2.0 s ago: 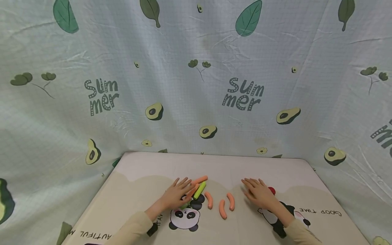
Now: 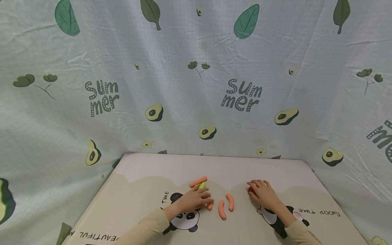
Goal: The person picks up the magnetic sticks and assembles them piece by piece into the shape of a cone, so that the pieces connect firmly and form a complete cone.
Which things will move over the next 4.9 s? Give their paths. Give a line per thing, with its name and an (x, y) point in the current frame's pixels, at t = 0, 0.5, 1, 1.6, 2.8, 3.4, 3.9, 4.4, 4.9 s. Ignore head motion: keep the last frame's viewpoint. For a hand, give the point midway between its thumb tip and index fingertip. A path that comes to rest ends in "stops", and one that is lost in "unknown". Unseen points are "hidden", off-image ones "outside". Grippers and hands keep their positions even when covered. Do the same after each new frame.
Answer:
red magnetic ball: (250, 191) (250, 191) (250, 191) (251, 192) (250, 191) (244, 194) (240, 195) (235, 198) (229, 200)
right hand: (246, 188) (245, 189) (245, 189) (245, 191) (245, 191) (240, 194) (235, 196) (230, 199) (225, 201)

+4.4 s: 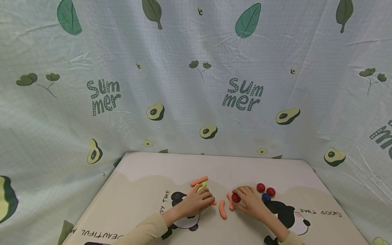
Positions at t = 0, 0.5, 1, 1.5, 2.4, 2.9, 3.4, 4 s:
red magnetic ball: (236, 197) (230, 200) (227, 200) (225, 202) (223, 202) (220, 205) (218, 207) (217, 208)
right hand: (231, 198) (225, 201) (222, 201) (221, 202) (220, 203) (222, 203) (227, 201) (230, 201)

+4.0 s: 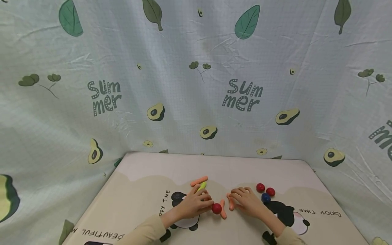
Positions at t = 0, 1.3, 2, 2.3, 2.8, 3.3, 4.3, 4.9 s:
curved orange magnetic stick: (232, 202) (232, 206) (232, 206) (232, 207) (232, 205) (231, 205) (227, 207) (227, 209)
right hand: (229, 201) (230, 207) (229, 208) (229, 207) (229, 205) (228, 206) (224, 208) (224, 209)

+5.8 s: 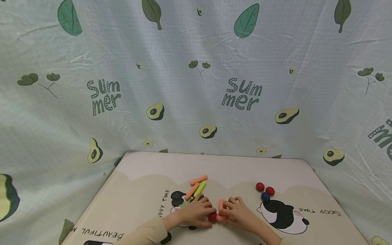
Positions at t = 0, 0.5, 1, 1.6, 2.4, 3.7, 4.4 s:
curved orange magnetic stick: (222, 218) (222, 221) (220, 225) (216, 228) stops
red magnetic ball: (213, 217) (212, 218) (208, 217) (206, 218) stops
left hand: (212, 218) (213, 219) (209, 219) (207, 219) (209, 208) (208, 210) (208, 212)
right hand: (218, 219) (219, 222) (228, 211) (244, 193) (254, 183) stops

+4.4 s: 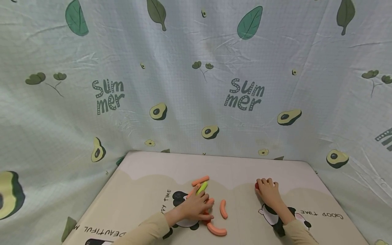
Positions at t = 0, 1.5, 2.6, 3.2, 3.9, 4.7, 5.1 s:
red magnetic ball: (258, 186) (233, 194) (221, 196) stops
right hand: (254, 185) (229, 195) (217, 197) (216, 198) (214, 199) (220, 203) (221, 205)

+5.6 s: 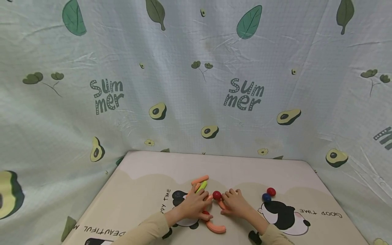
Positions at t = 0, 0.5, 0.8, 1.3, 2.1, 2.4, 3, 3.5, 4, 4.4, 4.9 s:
curved orange magnetic stick: (209, 199) (210, 199) (212, 198) (215, 195) stops
curved orange magnetic stick: (223, 206) (226, 204) (230, 200) (236, 195) (238, 196) (238, 197) (238, 199) (239, 202) stops
curved orange magnetic stick: (216, 229) (216, 228) (218, 227) (223, 222) (224, 219) (224, 220) (223, 219) (222, 221) stops
red magnetic ball: (205, 214) (206, 214) (208, 213) (212, 209) hidden hidden hidden hidden (215, 207) hidden hidden
red magnetic ball: (217, 195) (218, 195) (220, 195) (223, 191) (226, 190) (226, 190) (227, 192) stops
left hand: (209, 210) (209, 210) (212, 209) (215, 205) (217, 202) (218, 202) (219, 200) (219, 208) (217, 221) stops
right hand: (220, 206) (223, 203) (226, 200) (230, 196) (235, 192) (234, 194) (234, 196) (235, 199) (236, 201) (237, 199) (243, 190)

